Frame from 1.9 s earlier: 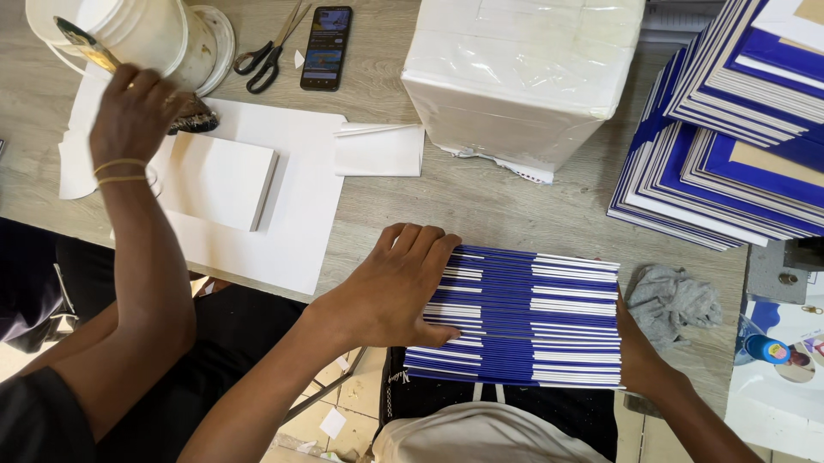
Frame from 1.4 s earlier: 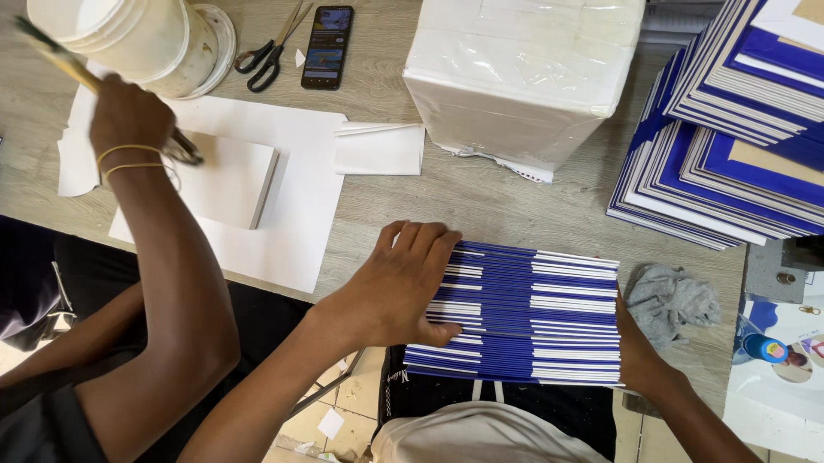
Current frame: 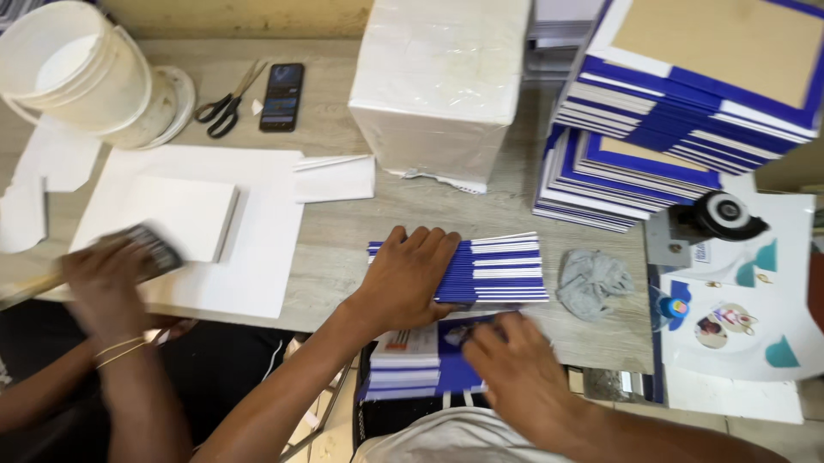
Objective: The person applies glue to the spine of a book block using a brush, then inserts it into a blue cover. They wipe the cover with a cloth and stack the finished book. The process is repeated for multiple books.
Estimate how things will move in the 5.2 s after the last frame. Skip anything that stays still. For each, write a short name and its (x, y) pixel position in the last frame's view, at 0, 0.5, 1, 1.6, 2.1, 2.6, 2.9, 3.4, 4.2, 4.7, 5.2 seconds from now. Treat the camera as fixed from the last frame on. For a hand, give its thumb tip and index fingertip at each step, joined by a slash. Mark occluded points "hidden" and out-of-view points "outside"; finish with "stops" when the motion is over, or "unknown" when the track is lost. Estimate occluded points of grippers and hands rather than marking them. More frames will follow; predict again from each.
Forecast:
stack of blue and white finished books: (461, 270) (454, 269) (448, 269) (458, 271) (455, 281) (454, 277) (447, 272) (441, 272) (466, 275) (468, 277) (420, 263)
small bundle of blue book covers: (431, 356) (576, 395) (741, 339) (707, 334) stops
left hand: (461, 315)/(458, 246) (466, 320)/(453, 254) (459, 317)/(450, 253) (471, 315)/(460, 252) (409, 333)/(395, 258) (420, 320)/(379, 244) (411, 311)/(372, 237) (412, 315)/(389, 252) (426, 319)/(396, 230) (430, 306)/(406, 232) (462, 311)/(462, 241)
right hand: (491, 381)/(474, 365) outside/(663, 427) (756, 364)/(763, 367) (540, 383)/(560, 253) (494, 330)/(509, 251) (481, 323)/(533, 242) (476, 314)/(529, 234) (435, 328)/(461, 183) (476, 319)/(475, 292) (477, 331)/(483, 299) (503, 326)/(595, 253)

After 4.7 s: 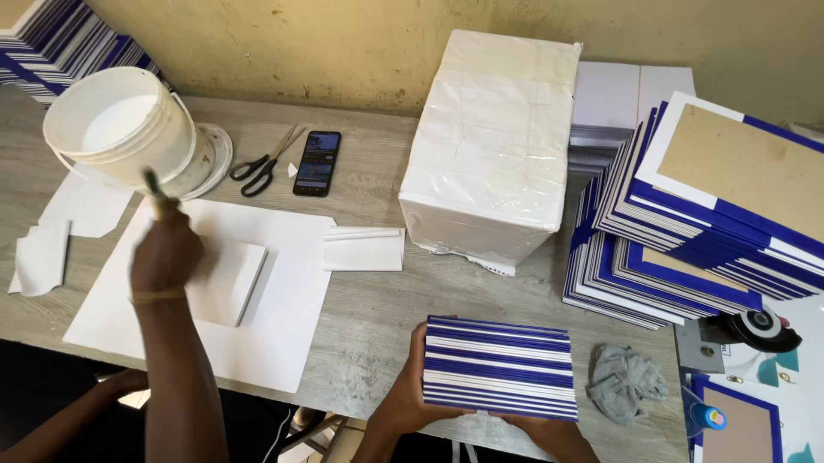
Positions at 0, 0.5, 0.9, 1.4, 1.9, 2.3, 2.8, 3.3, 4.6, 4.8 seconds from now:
stack of blue and white finished books: (498, 368) (459, 358) (455, 351) (472, 356) (468, 353) (489, 383) (487, 382) (502, 377) (389, 352) (392, 348)
left hand: (474, 415)/(444, 323) (499, 415)/(505, 343) (503, 406)/(496, 332) (455, 405)/(439, 330) (472, 397)/(447, 331) (474, 429)/(467, 359) outside/(357, 344) (473, 432)/(442, 343) (401, 316)/(372, 332) (397, 315)/(365, 339)
right hand: (499, 420)/(505, 384) (541, 435)/(636, 364) (484, 403)/(504, 317) (504, 403)/(508, 330) (469, 397)/(475, 324) (486, 431)/(494, 360) (510, 450)/(553, 360) (509, 419)/(513, 388) (412, 340)/(435, 376) (413, 335)/(440, 379)

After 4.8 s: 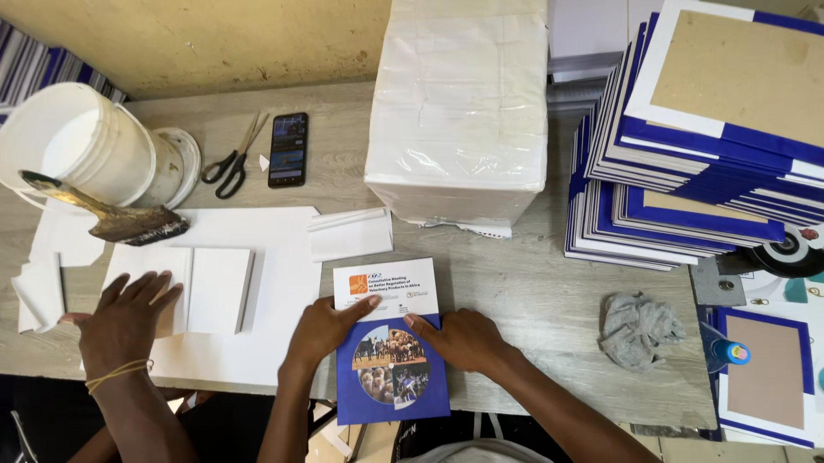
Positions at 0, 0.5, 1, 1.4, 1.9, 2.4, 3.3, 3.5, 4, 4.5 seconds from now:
large white wrapped block: (460, 113) (460, 113) (463, 96) (438, 82) (409, 81) (398, 82) (375, 81) (369, 79) (353, 84) (328, 102)
left hand: (388, 308)/(362, 334) (371, 301)/(322, 298) (401, 152)/(395, 141) (366, 149)/(366, 140) (320, 145)/(338, 146) (297, 139)/(325, 144) (297, 189)/(259, 167) (290, 194)/(255, 166) (254, 179)/(276, 177) (247, 275)/(268, 262)
right hand: (409, 324)/(447, 361) (458, 301)/(457, 321) (501, 202)/(546, 133) (452, 176)/(523, 105) (376, 147)/(437, 62) (332, 143)/(385, 51) (294, 167)/(316, 119) (279, 167)/(303, 124) (228, 175)/(245, 132) (237, 205)/(237, 165)

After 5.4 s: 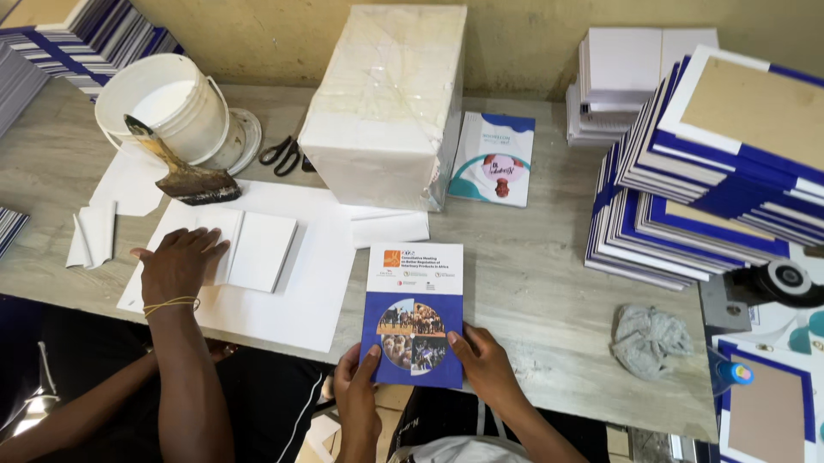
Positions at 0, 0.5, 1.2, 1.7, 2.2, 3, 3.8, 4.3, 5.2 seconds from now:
stack of blue and white finished books: (413, 315) (420, 382) (512, 150) (495, 132) (497, 135) (503, 132) (495, 137) stops
large white wrapped block: (389, 105) (389, 105) (389, 105) (389, 105) (389, 105) (389, 105) (389, 105) (393, 108) (355, 156)
left hand: (376, 359)/(366, 353) (340, 402)/(337, 372) (473, 175)/(475, 184) (442, 204)/(455, 205) (449, 201)/(457, 203) (450, 205)/(457, 204) (356, 215)/(346, 209) (336, 146)/(326, 154) (304, 248)/(315, 223)
right hand: (453, 342)/(448, 332) (466, 407)/(468, 391) (549, 168)/(544, 177) (530, 148)/(525, 152) (529, 154)/(523, 160) (523, 142)/(517, 165) (519, 154)/(515, 159) (434, 5)/(451, 21) (397, 41)/(402, 43)

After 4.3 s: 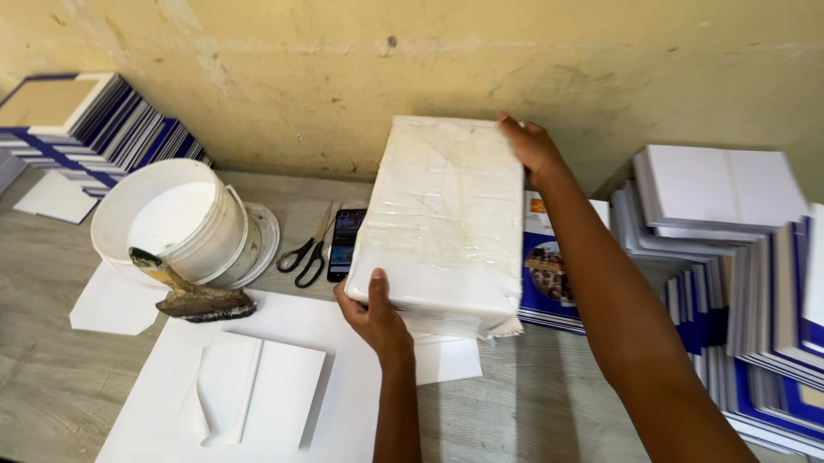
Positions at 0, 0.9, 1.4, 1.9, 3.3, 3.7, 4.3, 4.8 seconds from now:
large white wrapped block: (440, 225) (420, 318) (410, 308) (597, 206) (557, 198) (542, 204) stops
left hand: (381, 279)/(366, 281) (349, 430)/(354, 373) (235, 411)/(243, 408) (543, 346)/(431, 318) (498, 315)/(483, 287) (455, 328)/(456, 330) (528, 437)/(532, 423) (555, 448)/(560, 437)
right hand: (492, 121)/(504, 131) (514, 232)/(511, 224) (613, 183)/(597, 188) (690, 15)/(709, 54) (559, 340)/(600, 304) outside/(675, 441) outside outside

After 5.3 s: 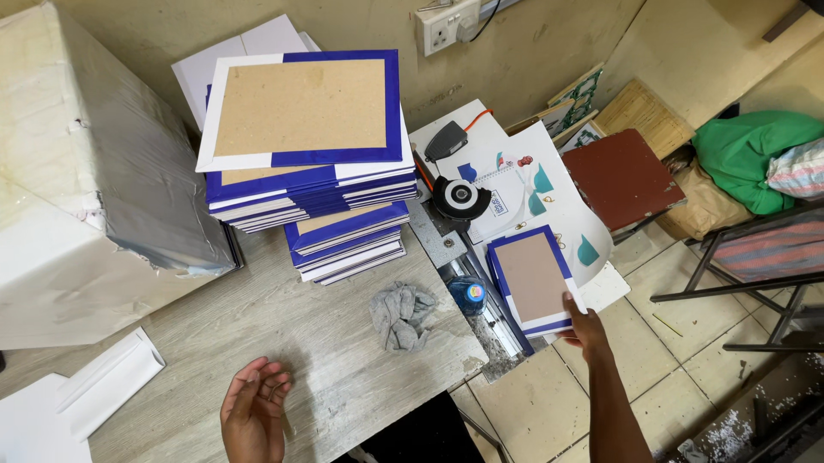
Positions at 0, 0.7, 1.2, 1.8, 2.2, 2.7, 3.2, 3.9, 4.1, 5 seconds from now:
small bundle of blue book covers: (534, 280) (609, 273) (298, 443) (270, 437) (264, 444) (267, 427) (267, 423) (275, 410) stops
left hand: (256, 382)/(266, 368) (336, 413)/(335, 370) outside/(225, 462) outside outside/(171, 460) outside/(199, 456) outside/(190, 452) (167, 394)/(142, 389) (135, 354)/(124, 345) (102, 352)/(112, 349)
right hand: (570, 300)/(577, 317) (657, 325)/(672, 304) (365, 446)/(347, 398) (315, 437)/(314, 380) (311, 445)/(307, 378) (306, 431)/(305, 378) (308, 420)/(333, 410) (305, 383)/(344, 323) (323, 368)/(347, 327) (336, 354)/(347, 331)

